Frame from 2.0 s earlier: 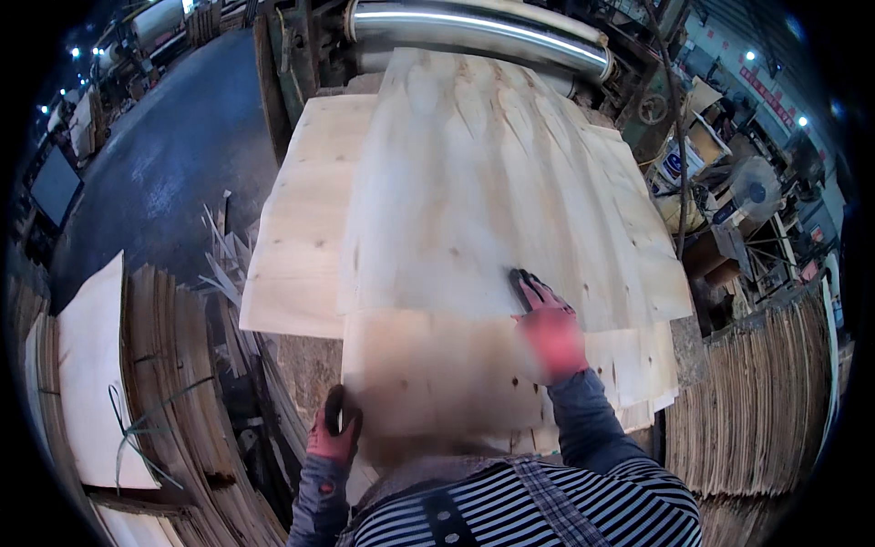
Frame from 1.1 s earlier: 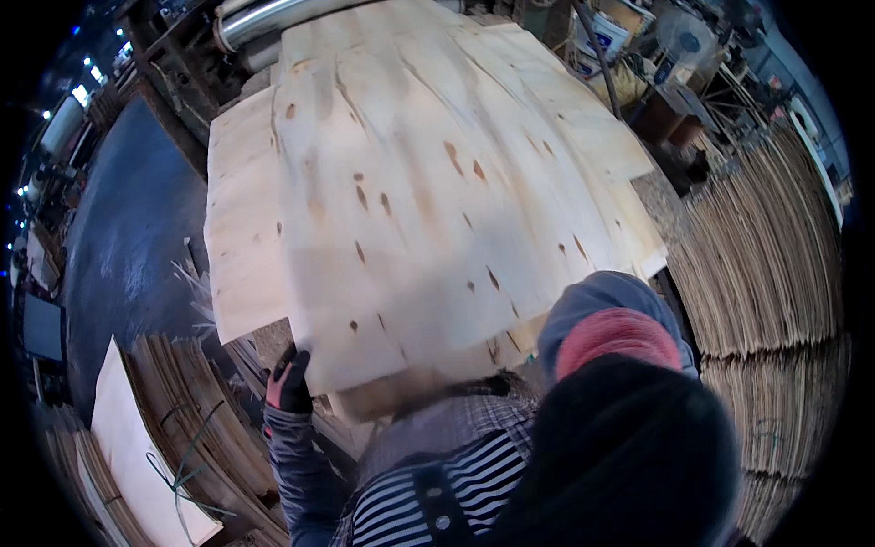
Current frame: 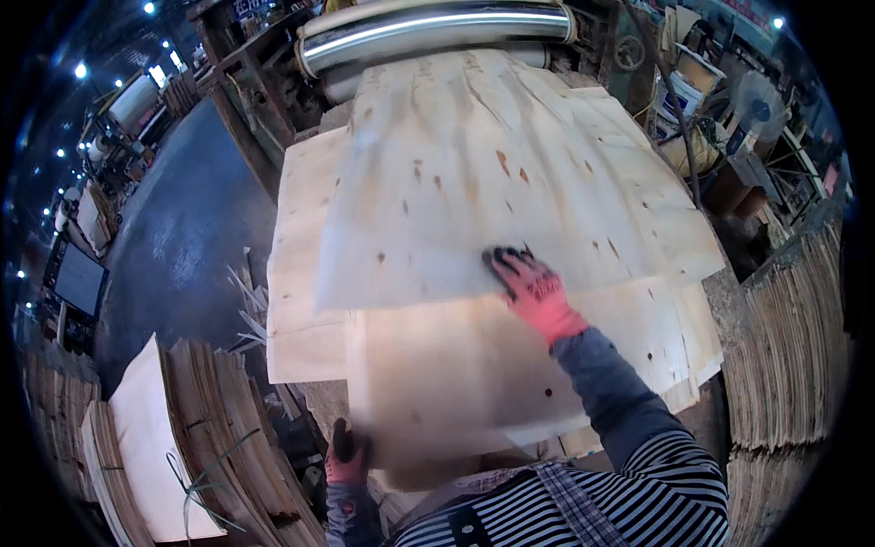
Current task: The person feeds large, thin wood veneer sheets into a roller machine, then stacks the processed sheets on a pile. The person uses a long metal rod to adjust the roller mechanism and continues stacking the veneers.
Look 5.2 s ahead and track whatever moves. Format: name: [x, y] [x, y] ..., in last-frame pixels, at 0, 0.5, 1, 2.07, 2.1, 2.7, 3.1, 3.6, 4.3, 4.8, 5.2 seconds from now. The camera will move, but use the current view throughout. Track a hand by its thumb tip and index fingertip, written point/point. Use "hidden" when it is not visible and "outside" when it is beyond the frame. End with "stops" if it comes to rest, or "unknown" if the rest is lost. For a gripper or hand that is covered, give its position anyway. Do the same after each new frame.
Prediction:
thin wood veneer sheet: [492, 171] [431, 112] hidden hidden hidden hidden hidden hidden hidden hidden hidden
thin wood veneer sheet: [485, 369] [496, 273] [536, 254] [438, 145] [427, 139] hidden hidden hidden hidden hidden hidden
thin wood veneer sheet: hidden hidden [476, 315] [476, 315] [476, 315] [480, 298] [450, 327] [478, 151] hidden hidden hidden
thin wood veneer sheet: hidden hidden hidden hidden hidden hidden hidden [476, 341] [476, 341] [473, 349] [454, 373]
left hand: [367, 441]/[340, 420] [375, 437]/[352, 416] [477, 531]/[471, 483] [361, 485]/[335, 445] [369, 474]/[342, 439] [389, 440]/[377, 416] [321, 411]/[320, 382] [396, 456]/[366, 428] [383, 420]/[373, 403] [382, 413]/[372, 397] [357, 420]/[357, 408]
right hand: [501, 294]/[495, 260] [483, 385]/[479, 336] [613, 451]/[616, 425] [467, 244]/[469, 208] [471, 262]/[473, 224] [541, 461]/[555, 424] [585, 441]/[596, 418] [530, 255]/[526, 234] [562, 435]/[569, 399] [550, 452]/[564, 409] [553, 458]/[558, 413]

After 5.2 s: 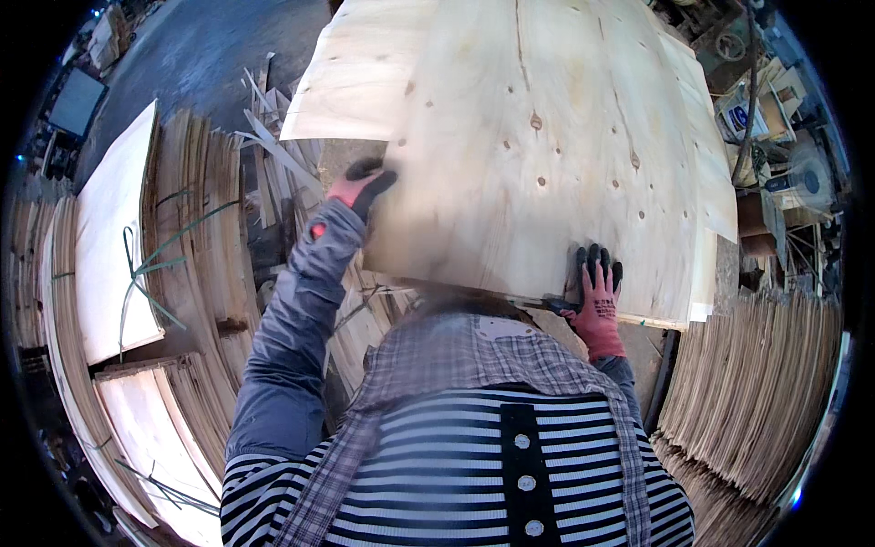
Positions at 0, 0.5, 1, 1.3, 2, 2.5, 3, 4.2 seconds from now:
thin wood veneer sheet: [547, 137] [582, 63] [607, 55] [596, 11] hidden hidden hidden hidden
thin wood veneer sheet: hidden hidden hidden [535, 180] [600, 127] [577, 100] [588, 13] hidden
thin wood veneer sheet: hidden hidden hidden hidden [458, 126] [458, 126] [458, 126] [592, 53]
left hand: [393, 174]/[393, 168] [415, 144]/[415, 114] [415, 257]/[394, 223] [405, 240]/[379, 212] [548, 186]/[540, 174] [422, 261]/[397, 222] [411, 248]/[381, 216] [410, 255]/[384, 221]
right hand: [559, 313]/[583, 263] [587, 286]/[600, 241] [595, 272]/[600, 225] [583, 129]/[591, 97] [572, 317]/[586, 276] [596, 284]/[605, 238] [573, 98]/[589, 76] [592, 249]/[602, 207]

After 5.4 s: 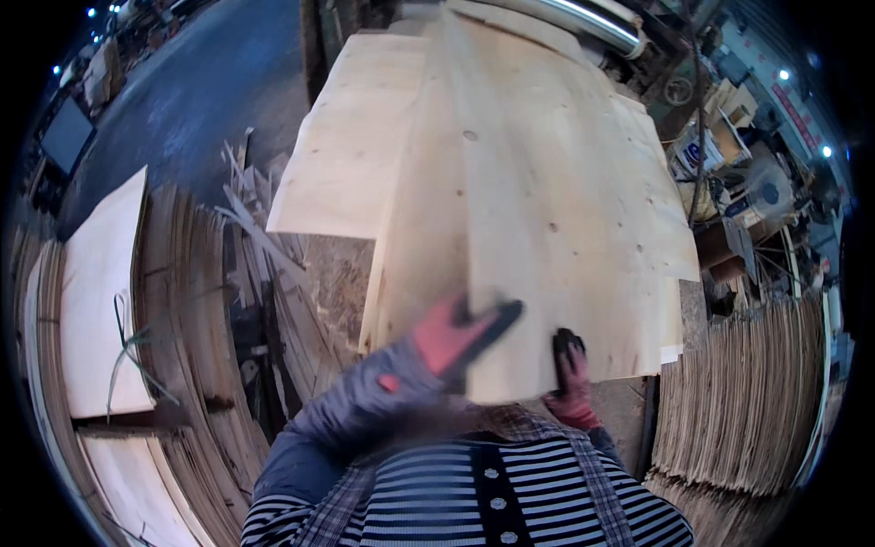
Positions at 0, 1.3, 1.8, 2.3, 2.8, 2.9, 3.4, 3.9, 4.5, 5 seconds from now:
thin wood veneer sheet: [554, 205] [630, 47] hidden hidden hidden hidden hidden hidden hidden hidden
thin wood veneer sheet: [417, 232] [417, 232] [545, 238] [570, 164] [548, 82] [539, 80] hidden hidden hidden hidden
thin wood veneer sheet: hidden hidden hidden [516, 238] [516, 238] [516, 238] [512, 218] [534, 186] [571, 78] [531, 58]
thin wood veneer sheet: hidden hidden hidden hidden hidden hidden hidden hidden [500, 254] [542, 215]
left hand: [486, 312]/[484, 303] [371, 334]/[375, 314] [382, 232]/[382, 214] [395, 261]/[387, 228] [407, 336]/[382, 296] [406, 339]/[369, 302] [394, 296]/[386, 273] [386, 311]/[370, 280] [373, 302]/[361, 284] [489, 281]/[477, 279]
right hand: [533, 394]/[559, 348] [590, 317]/[557, 289] [496, 478]/[468, 415] [545, 307]/[551, 270] [532, 182]/[545, 154] [522, 200]/[536, 171] [521, 384]/[540, 338] [578, 350]/[591, 317] [528, 189]/[540, 164] [514, 392]/[529, 346]

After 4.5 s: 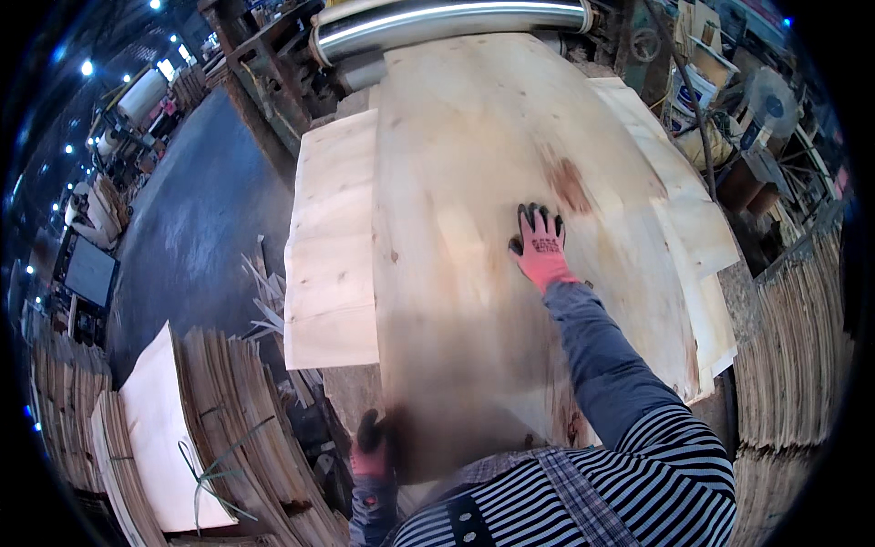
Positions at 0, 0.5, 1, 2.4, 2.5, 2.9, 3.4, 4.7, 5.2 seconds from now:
thin wood veneer sheet: [499, 130] [424, 155] hidden hidden hidden hidden hidden hidden hidden
thin wood veneer sheet: [506, 335] [535, 284] [509, 266] hidden hidden hidden hidden hidden hidden
left hand: [389, 426]/[376, 409] [470, 411]/[467, 399] [409, 424]/[399, 406] outside outside outside unknown
right hand: [516, 254]/[520, 221] [553, 460]/[558, 417] [585, 459]/[586, 423] [490, 512]/[456, 501] outside/[445, 544] outside unknown

